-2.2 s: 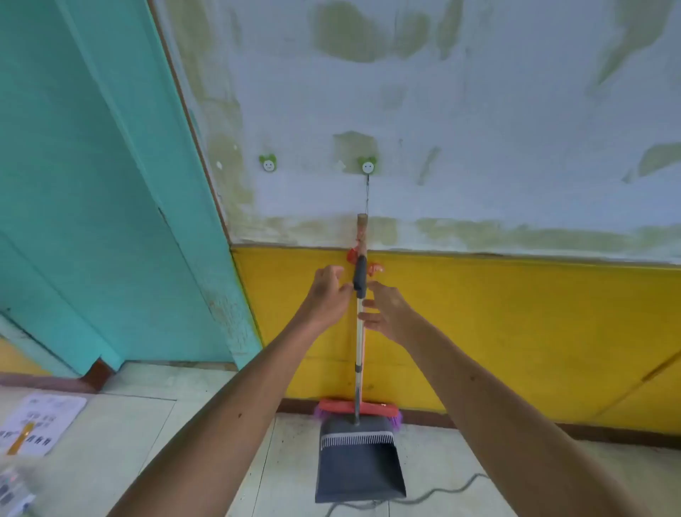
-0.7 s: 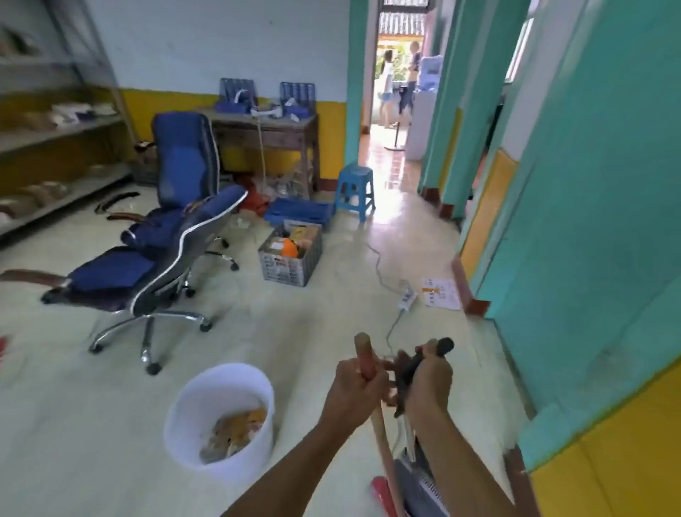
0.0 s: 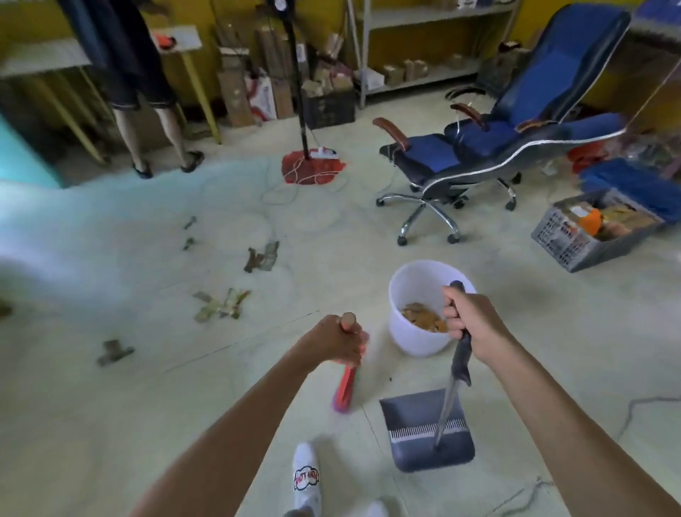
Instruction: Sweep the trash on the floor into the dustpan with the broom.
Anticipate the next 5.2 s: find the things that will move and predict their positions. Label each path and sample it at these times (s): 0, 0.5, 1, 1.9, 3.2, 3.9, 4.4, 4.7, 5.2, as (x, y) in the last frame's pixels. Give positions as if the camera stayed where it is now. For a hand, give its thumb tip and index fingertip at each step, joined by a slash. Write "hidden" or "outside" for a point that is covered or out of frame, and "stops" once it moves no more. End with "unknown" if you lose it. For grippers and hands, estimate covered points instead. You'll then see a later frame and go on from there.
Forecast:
red broom with wooden handle: (346, 382) (248, 333) (178, 309) (44, 308) (156, 182) (167, 188) (225, 185) (211, 198) (202, 216)
dark gray long-handled dustpan: (429, 426) (264, 375) (214, 310) (162, 255) (176, 167) (194, 154) (210, 168) (219, 188) (209, 207)
brown and gray tape scrap: (262, 257) (262, 257) (262, 257) (262, 257) (262, 257) (262, 257) (262, 257) (244, 254) (231, 258)
small brown tape scrap: (114, 352) (114, 352) (114, 352) (108, 338) (206, 288) stops
left hand: (359, 342)/(361, 340) (205, 333)/(211, 328) (145, 340)/(149, 352) (31, 301)/(46, 296) (126, 171)/(128, 178) (109, 170)/(111, 176) (164, 164)/(170, 160) (144, 160)/(151, 165) (127, 183)/(141, 183)
right hand: (444, 294)/(454, 303) (238, 256)/(246, 264) (183, 222)/(190, 230) (117, 168)/(126, 174) (148, 94)/(154, 98) (179, 76)/(181, 77) (200, 97)/(200, 99) (209, 116)/(209, 119) (211, 143)/(212, 148)

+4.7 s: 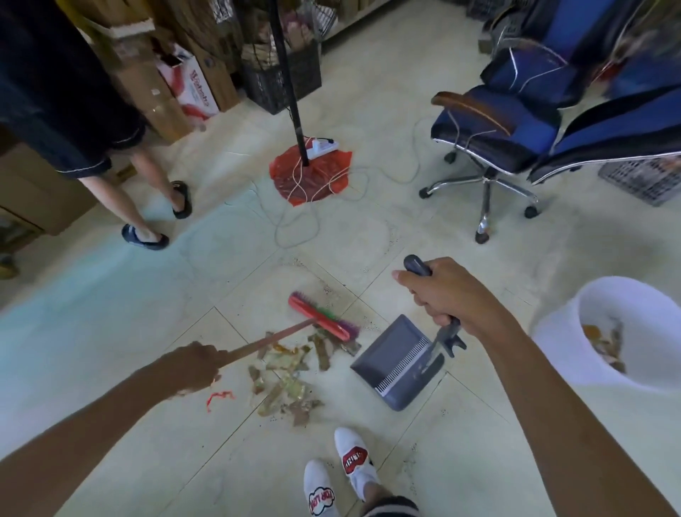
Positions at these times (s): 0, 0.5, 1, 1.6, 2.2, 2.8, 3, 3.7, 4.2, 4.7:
red broom with wooden handle: (298, 326) (311, 376) (247, 389) (227, 423) (177, 511) (183, 423) (193, 393) (246, 439) (255, 516) (320, 435)
dark gray long-handled dustpan: (399, 362) (400, 418) (387, 483) (399, 433) (380, 416) (327, 369) (320, 364) (341, 387) (375, 427) (402, 365)
clump of yellowish tape scraps: (284, 378) (284, 378) (284, 378) (284, 378) (284, 378) (284, 378) (284, 378) (297, 400) (314, 441) (338, 372)
brown and gray tape scrap: (328, 346) (316, 361) (304, 372) (304, 372) (304, 372) (304, 372) (304, 372) hidden hidden hidden
left hand: (216, 364)/(222, 357) (225, 436)/(234, 407) (194, 490)/(196, 487) outside outside (189, 515)/(205, 505) (215, 449)/(222, 454) outside outside (385, 496)/(374, 488)
right hand: (393, 273)/(413, 289) (426, 333)/(445, 347) (399, 393)/(421, 413) (391, 371)/(420, 378) (366, 360)/(391, 364) (316, 328)/(339, 324) (318, 321)/(340, 322) (317, 330)/(335, 333) (356, 338)/(370, 342) (364, 342)/(373, 344)

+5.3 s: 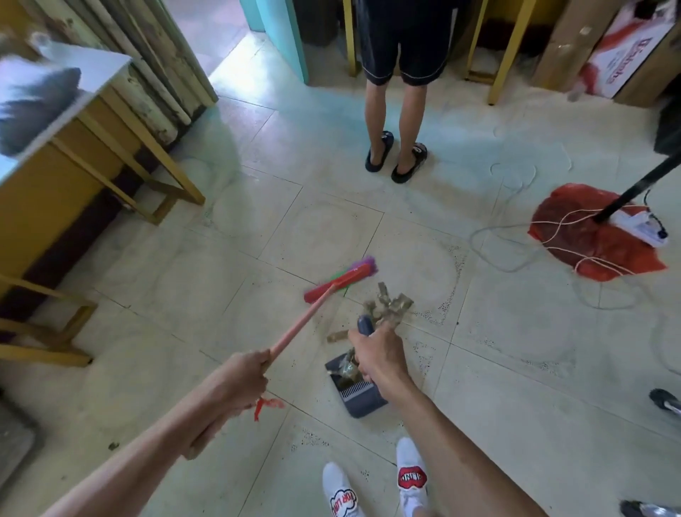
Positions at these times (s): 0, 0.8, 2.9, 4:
red broom with wooden handle: (319, 302) (324, 282) (239, 297) (259, 347)
dark gray long-handled dustpan: (360, 386) (336, 357) (251, 372) (245, 385)
clump of yellowish tape scraps: (378, 314) (338, 317) (249, 340) (246, 369)
left hand: (260, 373)/(273, 355) (228, 305)/(248, 288) (142, 316)/(176, 308) (193, 368)/(211, 366)
right hand: (353, 331)/(356, 347) (356, 317)/(356, 336) (319, 347)/(310, 382) (303, 347)/(300, 378)

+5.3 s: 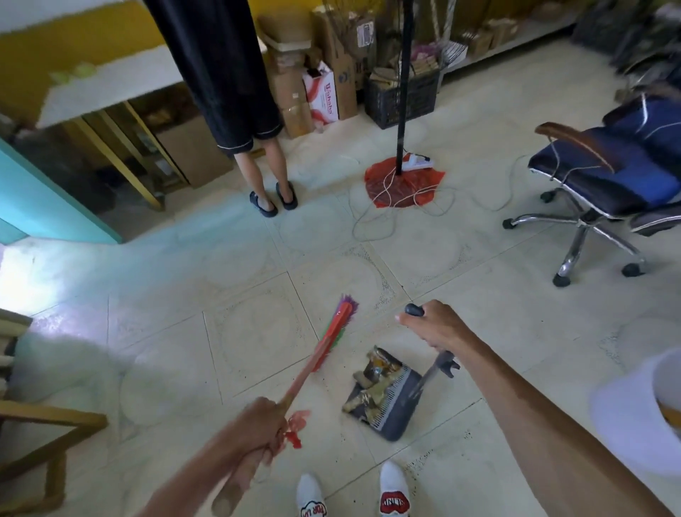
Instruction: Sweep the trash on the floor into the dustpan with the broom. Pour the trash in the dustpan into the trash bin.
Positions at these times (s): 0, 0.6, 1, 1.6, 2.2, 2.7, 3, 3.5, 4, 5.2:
red broom with wooden handle: (317, 354) (407, 317) (352, 394) (359, 476) (372, 447) (447, 442) (535, 409) outside outside outside
dark gray long-handled dustpan: (387, 394) (459, 416) (501, 455) (454, 490) (461, 483) outside outside outside outside outside
clump of yellowish tape scraps: (376, 386) (451, 367) (485, 407) (425, 449) (430, 446) (463, 455) (524, 450) outside outside outside
left hand: (279, 413)/(287, 431) (351, 350)/(354, 360) (301, 442)/(305, 458) outside outside (421, 450)/(425, 466) (478, 425)/(483, 429) outside outside (662, 280)/(680, 291)
right hand: (399, 317)/(415, 326) (571, 362)/(577, 388) (558, 399)/(582, 434) (477, 410)/(498, 431) (477, 399)/(500, 418) (541, 400)/(572, 434) outside unknown

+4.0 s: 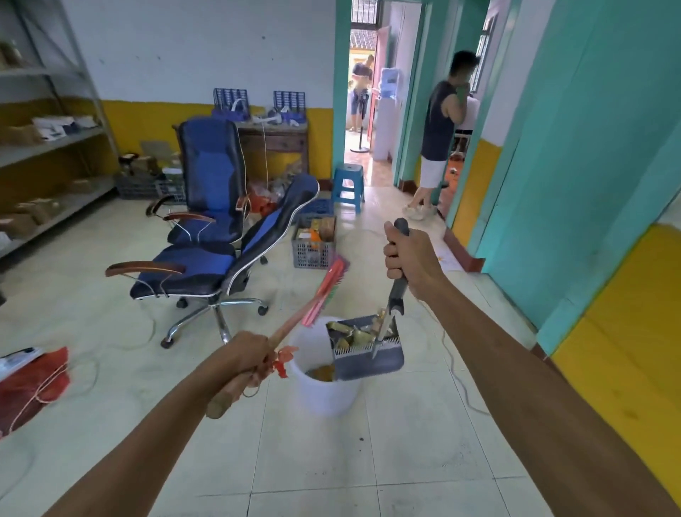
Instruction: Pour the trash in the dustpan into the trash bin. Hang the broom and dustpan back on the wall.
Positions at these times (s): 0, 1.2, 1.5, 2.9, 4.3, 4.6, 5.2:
red broom with wooden handle: (303, 310) (237, 295) (224, 294) (251, 243) (250, 259) (312, 253) (481, 254)
dark gray long-handled dustpan: (366, 345) (288, 289) (285, 293) (288, 293) (321, 305) (356, 305) (486, 311)
clump of yellowish tape scraps: (356, 335) (307, 318) (298, 334) (309, 344) (309, 344) (309, 344) hidden
left hand: (268, 356)/(277, 357) (176, 336)/(189, 334) (171, 327)/(178, 329) (229, 241)/(249, 250) (244, 232)/(248, 245) (355, 180)/(355, 193) (537, 186)/(530, 188)
right hand: (383, 227)/(392, 242) (208, 389)/(227, 388) (208, 416)/(226, 413) (335, 183)/(346, 202) (344, 177)/(360, 196) (468, 182)/(465, 184) (600, 133)/(590, 135)

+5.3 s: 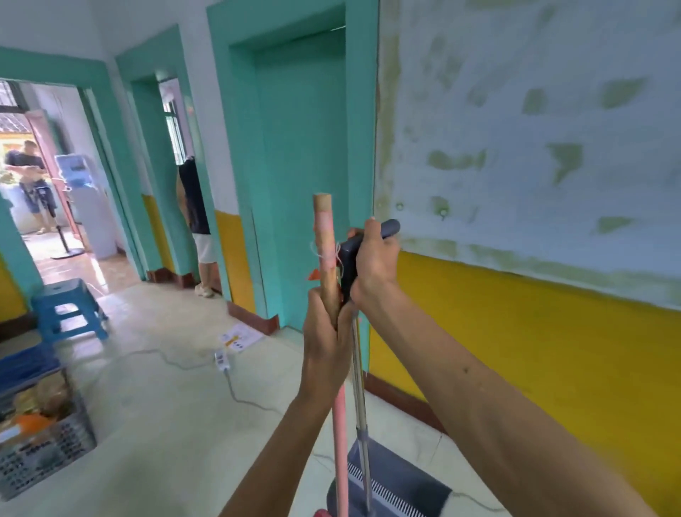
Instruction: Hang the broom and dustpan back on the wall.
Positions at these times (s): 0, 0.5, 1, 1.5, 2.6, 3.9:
red broom with wooden handle: (339, 410) (407, 339) (416, 295) (420, 277) (404, 239) (429, 245)
dark gray long-handled dustpan: (383, 483) (421, 368) (421, 310) (427, 293) (405, 255) (422, 255)
left hand: (348, 297)/(341, 297) (430, 278)/(424, 291) (449, 252)/(439, 270) (451, 249)/(443, 261) (420, 233)/(428, 235) (441, 229)/(441, 231)
right hand: (368, 229)/(368, 238) (433, 217)/(425, 229) (426, 221)/(438, 215) (440, 218)/(440, 218) (422, 205)/(421, 201) (445, 222)/(441, 220)

